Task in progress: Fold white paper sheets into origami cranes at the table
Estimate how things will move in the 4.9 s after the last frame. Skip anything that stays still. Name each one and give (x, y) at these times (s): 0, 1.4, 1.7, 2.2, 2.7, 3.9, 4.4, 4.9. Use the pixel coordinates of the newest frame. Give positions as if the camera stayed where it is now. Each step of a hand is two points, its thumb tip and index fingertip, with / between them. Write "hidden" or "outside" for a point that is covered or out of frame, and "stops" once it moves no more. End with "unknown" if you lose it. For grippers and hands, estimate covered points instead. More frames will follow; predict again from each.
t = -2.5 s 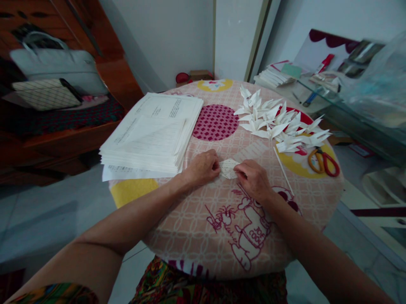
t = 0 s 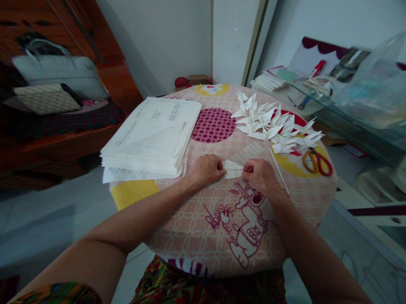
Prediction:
partly folded white paper crane: (232, 169) (225, 169) (227, 168) (228, 169) (227, 159) (229, 179) stops
left hand: (222, 170)/(220, 172) (212, 167)/(219, 161) (224, 170)/(223, 163) (222, 173)/(223, 172) (230, 167)/(229, 163) (219, 175)/(219, 172) (222, 180)/(229, 184) (224, 186)/(229, 185)
right hand: (246, 172)/(243, 173) (237, 173)/(234, 173) (237, 173)/(234, 174) (235, 173)/(238, 175) (230, 162)/(230, 167) (232, 176)/(232, 173) (236, 177)/(232, 181) (231, 188)/(233, 189)

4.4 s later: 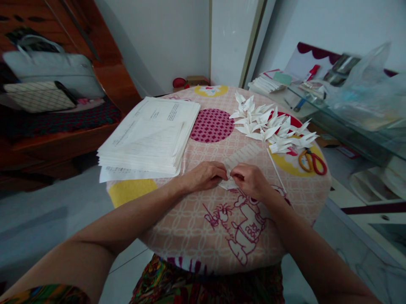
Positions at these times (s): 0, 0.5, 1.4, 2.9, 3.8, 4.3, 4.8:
left hand: (221, 179)/(227, 183) (223, 186)/(227, 185) (223, 183)/(223, 187) (221, 179)/(219, 182) (221, 178)/(219, 181) (218, 180)/(218, 182) (215, 180)/(213, 183)
right hand: (235, 177)/(230, 181) (229, 187)/(232, 188) (235, 184)/(233, 189) (236, 182)/(235, 185) (246, 183)/(241, 185) (231, 183)/(226, 183) (225, 182)/(226, 182)

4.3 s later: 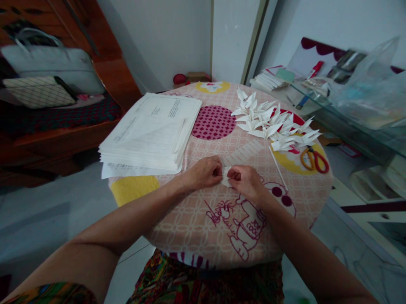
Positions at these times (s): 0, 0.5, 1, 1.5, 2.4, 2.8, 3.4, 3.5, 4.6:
partly folded white paper crane: (226, 176) (224, 175) (225, 176) (227, 176) (232, 168) stops
left hand: (219, 177)/(219, 179) (216, 177)/(214, 180) (214, 176)/(217, 175) (215, 177)/(225, 175) (227, 165)/(222, 172) (220, 162)/(219, 163) (224, 171)/(227, 174) (224, 172)/(227, 173) (223, 173)/(223, 175)
right hand: (233, 180)/(228, 180) (227, 179)/(227, 179) (233, 180)/(229, 177) (236, 184)/(232, 184) (239, 166)/(240, 171) (236, 165)/(238, 168) (237, 171)/(232, 172) (234, 177)/(231, 177) (236, 173)/(234, 178)

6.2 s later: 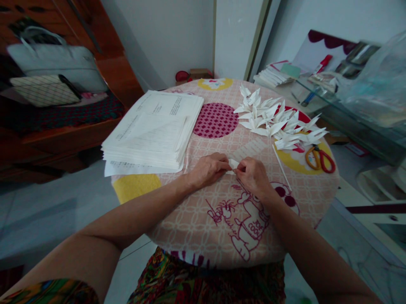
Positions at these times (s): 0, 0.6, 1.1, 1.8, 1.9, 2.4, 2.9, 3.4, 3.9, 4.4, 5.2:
partly folded white paper crane: (233, 165) (234, 167) (233, 167) (235, 167) (235, 167) (227, 166) (226, 166) (225, 165) (226, 166) (225, 166) (230, 164)
left hand: (227, 170)/(231, 171) (226, 174)/(232, 174) (224, 171)/(232, 173) (225, 169)/(232, 172) (225, 169)/(232, 172) (214, 166)/(219, 170) (218, 168)/(217, 172) (217, 169)/(217, 173) (218, 169)/(218, 169) (216, 168)/(225, 159) (223, 168)/(224, 167)
right hand: (237, 170)/(238, 174) (241, 170)/(236, 169) (241, 172)/(236, 171) (245, 173)/(242, 175) (243, 171)/(239, 173) (233, 173)/(231, 173) (231, 172)/(230, 172) (228, 170)/(229, 171) (230, 171)/(230, 173) (233, 172)/(232, 173) (235, 164)/(233, 158)

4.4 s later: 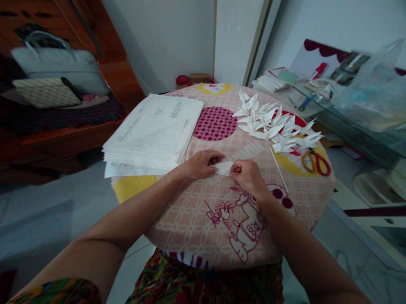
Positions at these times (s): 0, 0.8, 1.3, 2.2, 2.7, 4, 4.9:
partly folded white paper crane: (224, 168) (229, 166) (229, 168) (228, 162) (221, 161) (226, 179) (227, 176)
left hand: (215, 170)/(224, 161) (222, 170)/(223, 169) (228, 162)/(226, 143) (229, 161)/(228, 146) (222, 160)/(224, 146) (222, 186)/(226, 181) (220, 178)/(218, 179)
right hand: (232, 174)/(231, 175) (234, 166)/(232, 161) (229, 168)/(232, 174) (229, 164)/(230, 168) (231, 174)/(230, 176) (231, 184)/(229, 187) (232, 181)/(232, 187)

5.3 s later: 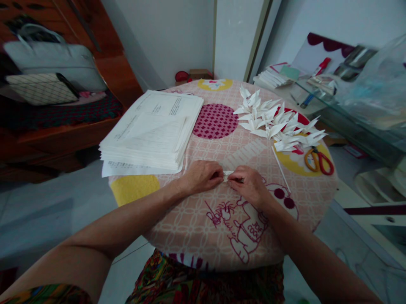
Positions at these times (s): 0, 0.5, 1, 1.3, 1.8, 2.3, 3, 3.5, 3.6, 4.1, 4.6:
partly folded white paper crane: (227, 176) (228, 176) (228, 175) (227, 175) (231, 176) (231, 176) (224, 177) (220, 175) (218, 176) (232, 169) (234, 161)
left hand: (220, 178)/(219, 179) (221, 176)/(219, 178) (220, 176)/(217, 177) (219, 176)/(219, 177) (219, 180)/(227, 182) (219, 179)/(227, 182) (214, 183)/(220, 186) (207, 183)/(205, 190) (208, 175)/(208, 182) (225, 171)/(224, 169) (231, 137)/(228, 133)
right hand: (230, 180)/(227, 184) (234, 178)/(233, 183) (234, 177)/(233, 182) (233, 178)/(233, 181) (239, 177)/(235, 179) (239, 179)/(237, 181) (232, 179)/(226, 179) (231, 180)/(226, 177) (231, 179)/(226, 175) (232, 176)/(231, 169) (231, 162)/(236, 166)

